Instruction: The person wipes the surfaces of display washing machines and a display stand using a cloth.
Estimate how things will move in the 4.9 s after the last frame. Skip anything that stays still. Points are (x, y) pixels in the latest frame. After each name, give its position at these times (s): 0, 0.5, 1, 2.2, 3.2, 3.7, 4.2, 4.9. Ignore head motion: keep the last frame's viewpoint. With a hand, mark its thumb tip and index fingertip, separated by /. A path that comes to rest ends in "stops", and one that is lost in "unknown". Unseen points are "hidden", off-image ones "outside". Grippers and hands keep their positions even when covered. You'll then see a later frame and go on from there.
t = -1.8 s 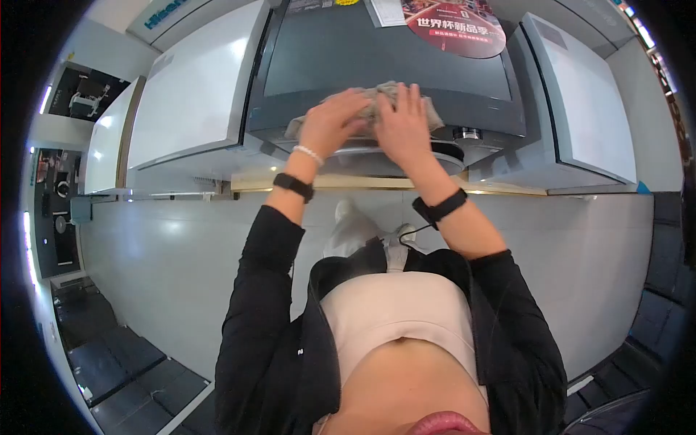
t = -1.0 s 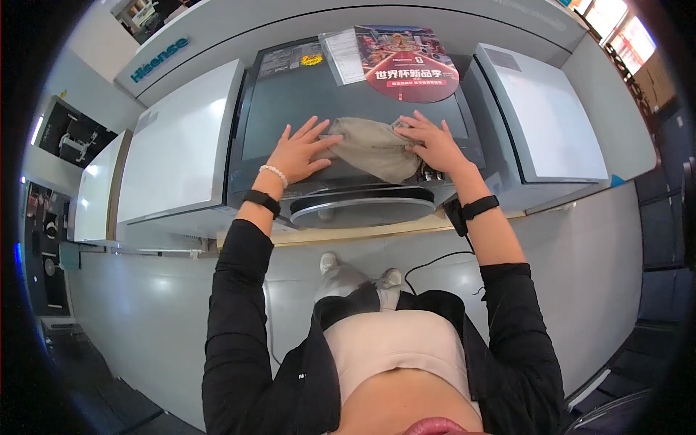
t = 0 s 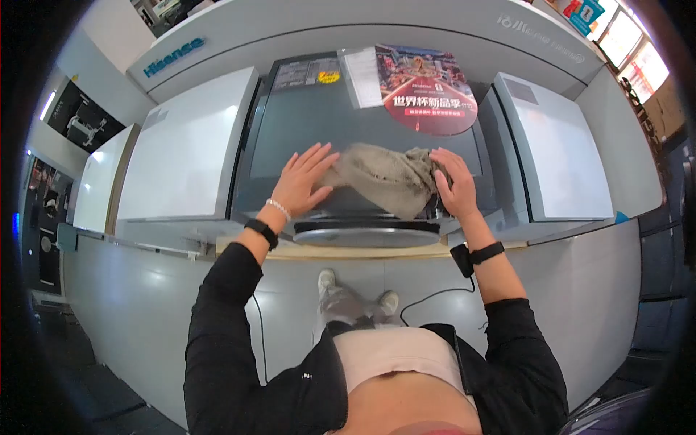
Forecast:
grey-beige cleaning cloth: (388, 178) (379, 178) (319, 184) (341, 186) (364, 152) (397, 183) (304, 187) (309, 175)
left hand: (329, 189)/(335, 155) (330, 187)/(334, 154) (314, 182)/(314, 163) (342, 202)/(341, 174) (372, 158)/(368, 132) (393, 209)/(402, 182) (301, 206)/(304, 177) (297, 196)/(306, 169)
right hand: (438, 172)/(434, 157) (408, 173)/(423, 148) (319, 198)/(314, 167) (357, 214)/(358, 183) (375, 160)/(381, 135) (407, 200)/(417, 177) (320, 202)/(317, 175) (330, 191)/(320, 168)

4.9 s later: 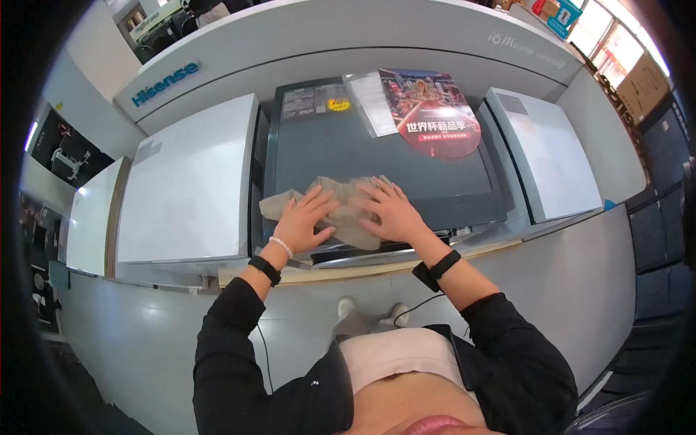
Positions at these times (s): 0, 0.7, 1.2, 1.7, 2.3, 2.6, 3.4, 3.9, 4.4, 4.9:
grey-beige cleaning cloth: (341, 209) (342, 210) (342, 211) (341, 212) (295, 229) (340, 224) (457, 209) (341, 232) (314, 240) (373, 240)
left hand: (330, 230)/(337, 203) (329, 229)/(336, 202) (329, 229)/(335, 202) (331, 224)/(336, 201) (281, 245)/(278, 228) (337, 237)/(335, 219) (457, 223)/(462, 204) (326, 250)/(341, 235) (302, 251)/(307, 239) (365, 250)/(376, 237)
right hand: (364, 223)/(353, 202) (365, 223)/(353, 202) (365, 221)/(354, 201) (363, 217)/(353, 198) (312, 252)/(297, 240) (360, 246)/(351, 226) (465, 225)/(469, 205) (361, 252)/(354, 246) (343, 263)/(322, 257) (406, 259)/(391, 251)

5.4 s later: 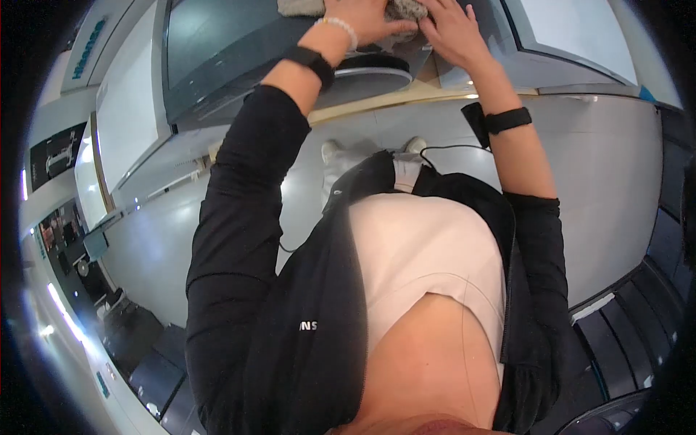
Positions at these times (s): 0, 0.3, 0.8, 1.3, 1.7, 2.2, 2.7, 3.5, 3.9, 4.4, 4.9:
grey-beige cleaning cloth: (391, 13) (399, 35) (410, 12) (547, 20) outside (571, 7) (559, 24) (606, 49) (618, 57) (603, 29) (598, 15)
left hand: (409, 30)/outside (404, 35)/outside (414, 40)/(420, 3) (548, 55)/(558, 27) (559, 34)/(553, 1) (590, 46)/(582, 14) (554, 48)/(563, 27) (609, 73)/(614, 49) (625, 81)/(628, 62) (617, 58)/(610, 33) (608, 35)/(599, 14)
right hand: (422, 18)/outside (418, 19)/outside (449, 41)/(441, 25) (553, 47)/(561, 23) (555, 17)/outside (581, 23)/(579, 7) (558, 48)/(555, 23) (610, 64)/(607, 49) (626, 74)/(624, 59) (611, 38)/(602, 22) (614, 32)/(606, 18)

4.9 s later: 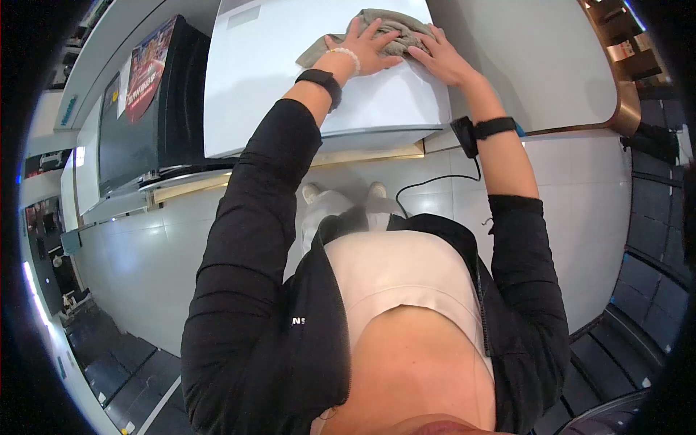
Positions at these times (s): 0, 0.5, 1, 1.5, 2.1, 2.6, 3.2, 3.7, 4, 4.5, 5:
grey-beige cleaning cloth: (381, 38) (384, 106) (285, 120) (248, 130) (249, 133) (292, 129) (367, 121) (357, 119) (276, 136) (260, 149) (346, 146)
left hand: (399, 61)/(394, 34) (380, 136)/(395, 115) (268, 147)/(281, 127) (223, 154)/(229, 125) (231, 151)/(234, 125) (302, 153)/(276, 122) (351, 132)/(365, 110) (331, 135)/(353, 127) (253, 151)/(268, 138) (242, 169)/(248, 157) (317, 160)/(333, 134)
right hand: (411, 49)/(413, 32) (407, 119)/(415, 107) (311, 140)/(296, 120) (264, 145)/(246, 123) (277, 144)/(251, 130) (326, 142)/(296, 126) (399, 139)/(385, 119) (385, 142)/(373, 130) (312, 156)/(295, 148) (297, 154)/(281, 146) (357, 156)/(368, 129)

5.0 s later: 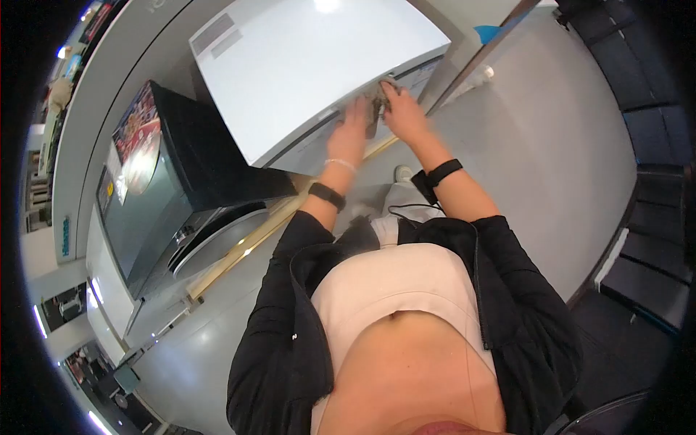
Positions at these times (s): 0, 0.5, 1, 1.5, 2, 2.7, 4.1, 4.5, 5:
grey-beige cleaning cloth: (373, 107) (361, 111) (485, 71) outside outside outside outside outside outside
left hand: (353, 132)/(358, 100) (353, 136)/(342, 105) (469, 83)/(465, 69) outside (514, 13)/(521, 3) outside outside outside (533, 1)/outside
right hand: (387, 112)/(383, 84) (381, 118)/(365, 92) (507, 67)/(497, 60) outside (529, 11)/outside outside outside outside outside

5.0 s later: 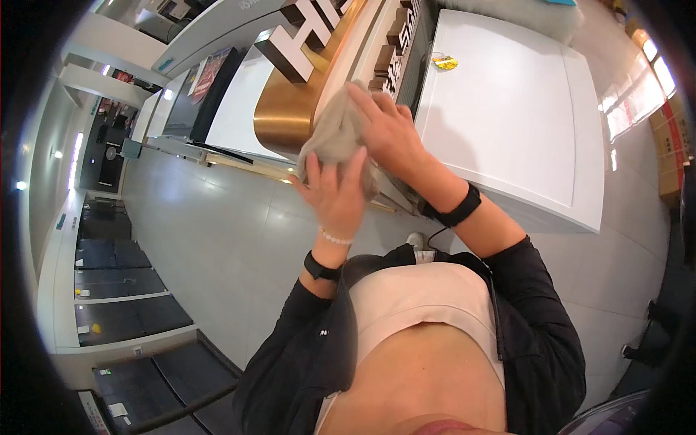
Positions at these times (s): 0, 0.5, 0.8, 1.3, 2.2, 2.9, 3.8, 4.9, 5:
grey-beige cleaning cloth: (338, 139) (342, 134) (368, 156) (369, 156) (352, 169) (287, 122) (257, 96) (373, 19) (345, 52)
left hand: (349, 168)/(354, 149) (357, 166)/(369, 152) (376, 192)/(386, 184) (367, 195)/(379, 180) (352, 198)/(367, 185) (267, 141)/(262, 127) (275, 123)/(276, 72) (361, 12)/(368, 8) (336, 35)/(344, 21)
right hand: (365, 131)/(352, 102) (352, 144)/(344, 110) (368, 188)/(367, 158) (360, 182)/(364, 150) (369, 189)/(369, 175) (292, 160)/(260, 139) (248, 136)/(221, 111) (277, 150)/(252, 131) (274, 144)/(249, 125)

